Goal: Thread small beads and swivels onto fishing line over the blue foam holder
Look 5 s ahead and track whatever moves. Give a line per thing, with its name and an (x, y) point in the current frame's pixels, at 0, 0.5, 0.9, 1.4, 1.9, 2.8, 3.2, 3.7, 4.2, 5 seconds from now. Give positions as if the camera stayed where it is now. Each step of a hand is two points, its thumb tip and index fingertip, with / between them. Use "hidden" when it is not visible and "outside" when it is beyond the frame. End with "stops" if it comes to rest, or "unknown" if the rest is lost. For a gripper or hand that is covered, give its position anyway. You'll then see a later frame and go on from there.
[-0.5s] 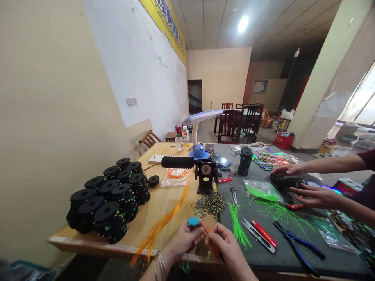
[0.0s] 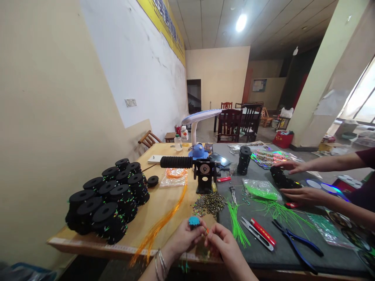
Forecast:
blue foam holder: (194, 222) (194, 222) (195, 222) (195, 222) (195, 222) (195, 223) (194, 226) (195, 235) (194, 230) (196, 232)
orange needle tool: (210, 236) (210, 236) (210, 236) (210, 236) (210, 238) (213, 247) (212, 247) (210, 246) (208, 239) (208, 237)
left hand: (207, 227)/(205, 228) (207, 227)/(205, 228) (207, 227)/(205, 229) (207, 227)/(205, 229) (208, 229)/(206, 230) (208, 228)/(205, 232) (207, 228)/(204, 232) (210, 240)/(208, 246) (207, 234)/(204, 238) (209, 235)/(205, 239)
right hand: (207, 232)/(210, 239) (206, 231)/(211, 237) (206, 231)/(211, 238) (206, 232)/(211, 239) (206, 230)/(211, 238) (210, 229)/(210, 234) (208, 231)/(211, 238) (211, 228)/(214, 235) (208, 237)/(213, 247) (208, 237)/(214, 246)

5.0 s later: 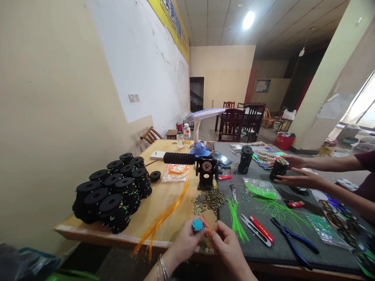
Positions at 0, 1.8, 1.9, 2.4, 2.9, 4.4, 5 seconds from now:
blue foam holder: (197, 225) hidden (199, 229) (199, 230) (188, 215) (187, 224) (191, 229)
right hand: (209, 231)/(215, 239) (210, 234)/(208, 232) (211, 235)/(207, 232) (211, 234)/(210, 238) (211, 234)/(213, 238) (205, 226)/(207, 233) (208, 230)/(208, 237)

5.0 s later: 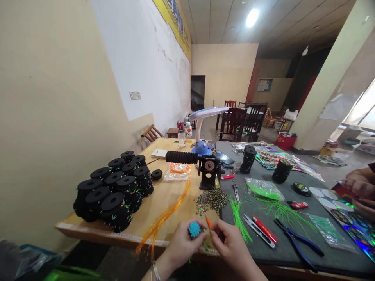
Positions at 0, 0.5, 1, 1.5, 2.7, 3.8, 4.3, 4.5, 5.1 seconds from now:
blue foam holder: (194, 229) (194, 234) (194, 236) (190, 228) (187, 222) (182, 225) (182, 227) (182, 227) (187, 228)
orange needle tool: (210, 226) (209, 226) (210, 226) (212, 233) (208, 222) (212, 226) (210, 230) (206, 235) (208, 236)
left hand: (205, 235)/(206, 232) (205, 235)/(206, 234) (205, 237)/(205, 240) (204, 229)/(202, 232) (205, 223)/(201, 227) (199, 222)/(195, 228) (198, 224)/(195, 229) (198, 224)/(195, 229) (202, 226)/(197, 227)
right hand: (211, 231)/(211, 238) (212, 235)/(212, 241) (212, 235)/(213, 242) (213, 230)/(214, 239) (202, 226)/(206, 235) (215, 227)/(215, 229) (212, 228)/(210, 240) (206, 233)/(208, 247) (209, 237)/(203, 235)

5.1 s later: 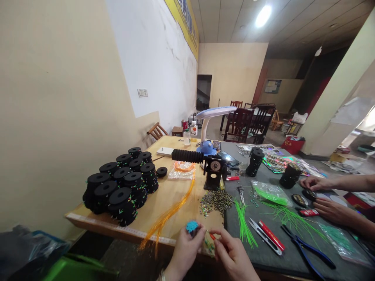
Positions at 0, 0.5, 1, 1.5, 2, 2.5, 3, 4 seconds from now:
blue foam holder: (192, 227) (193, 228) (197, 231) (202, 224) (210, 237) (198, 228) (197, 225) (203, 254)
orange needle tool: (213, 237) (214, 236) (217, 237) (221, 238) (215, 233) (216, 234) (218, 236) (223, 259)
left hand: (207, 227)/(202, 227) (208, 229)/(205, 231) (211, 230)/(208, 234) (210, 228)/(208, 232) (204, 235)/(210, 234) (210, 226)/(208, 230) (212, 226)/(206, 228) (216, 258)/(217, 257)
right hand: (214, 239)/(207, 236) (215, 238)/(208, 234) (214, 236)/(209, 233) (221, 241)/(210, 237) (217, 237)/(210, 235) (216, 234)/(214, 240) (217, 236)/(213, 241) (223, 261)/(220, 268)

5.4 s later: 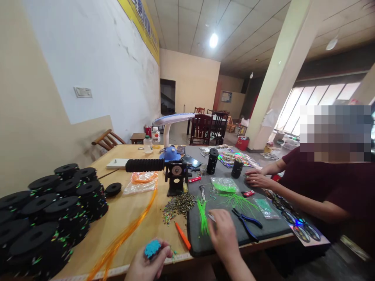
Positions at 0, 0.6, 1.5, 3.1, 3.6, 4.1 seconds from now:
blue foam holder: (152, 249) (152, 246) (157, 248) (170, 259) (159, 266) (152, 265)
blue-handled pliers: (246, 221) (245, 216) (191, 258) hidden (237, 219) (240, 222)
left hand: (171, 245)/(168, 247) (170, 242)/(168, 245) (175, 246)/(171, 247) (186, 254)/(184, 259) (177, 260)/(175, 261) (174, 257)/(170, 263)
right hand: (212, 220)/(209, 214) (240, 224)/(246, 213) (189, 272)/(187, 266) unknown

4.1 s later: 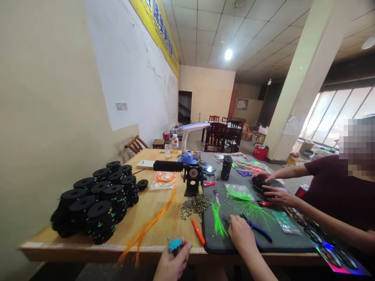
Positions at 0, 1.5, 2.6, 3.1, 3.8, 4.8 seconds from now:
blue foam holder: (175, 245) (176, 247) (173, 248) (177, 250) (175, 249) (174, 236)
silver thread snips: (226, 220) (195, 245) (200, 247) (197, 254) hidden (200, 222)
red lighter: (238, 223) (238, 223) (238, 223) (238, 223) (238, 223) (234, 213)
left hand: (193, 241)/(189, 249) (190, 243)/(188, 247) (188, 243)/(185, 248) (189, 246)/(187, 252) (189, 244)/(186, 250) (187, 232)/(185, 239)
right hand: (235, 223)/(230, 223) (199, 247)/(199, 263) (206, 244)/(203, 261) (201, 243)/(197, 262) (202, 244)/(203, 259) (234, 215)/(234, 218)

